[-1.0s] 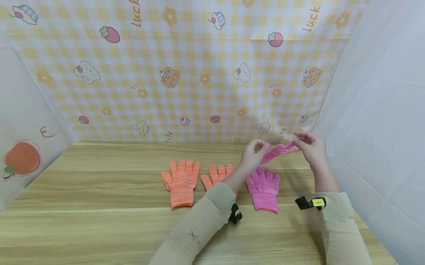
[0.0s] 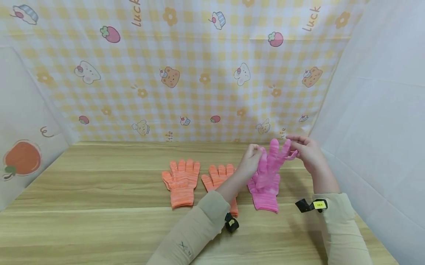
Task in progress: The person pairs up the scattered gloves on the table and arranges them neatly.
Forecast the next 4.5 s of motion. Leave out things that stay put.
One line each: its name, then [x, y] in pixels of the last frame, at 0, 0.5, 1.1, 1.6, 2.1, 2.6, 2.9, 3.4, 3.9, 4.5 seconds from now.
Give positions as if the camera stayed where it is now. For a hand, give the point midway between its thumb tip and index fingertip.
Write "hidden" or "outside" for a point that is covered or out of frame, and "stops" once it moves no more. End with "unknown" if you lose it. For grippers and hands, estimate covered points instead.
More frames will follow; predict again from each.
pink knit glove: [271, 166] [271, 170] [270, 169] [268, 167] [267, 166] [267, 166] [268, 168] [271, 174] [268, 178] [268, 181]
left hand: [261, 150] [259, 153] [255, 152] [252, 151] [249, 150] [248, 149] [258, 150] [262, 160] [257, 160] [257, 162]
right hand: [286, 140] [283, 142] [283, 140] [280, 144] [281, 149] [273, 155] [275, 157] [276, 164] [272, 168] [272, 173]

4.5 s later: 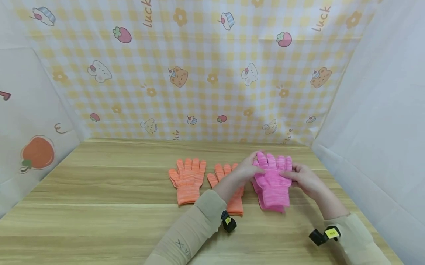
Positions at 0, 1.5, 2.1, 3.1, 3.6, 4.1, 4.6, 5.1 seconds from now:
pink knit glove: [274, 181] [269, 187] [269, 187] stops
left hand: [264, 162] [259, 168] [259, 169] [251, 174] [253, 180] [251, 180] [254, 181] [257, 181]
right hand: [278, 173] [273, 183] [273, 183] [281, 184] stops

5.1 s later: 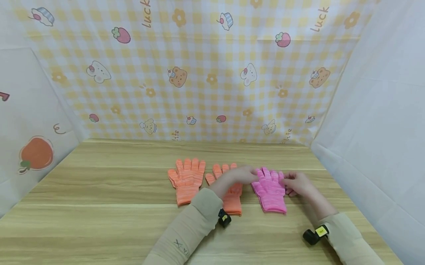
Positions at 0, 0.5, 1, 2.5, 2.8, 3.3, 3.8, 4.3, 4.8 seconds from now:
left hand: [257, 181] [268, 192] [263, 212] [265, 218] stops
right hand: [280, 182] [277, 180] [277, 182] [279, 181] [278, 177] [264, 177] [259, 178] stops

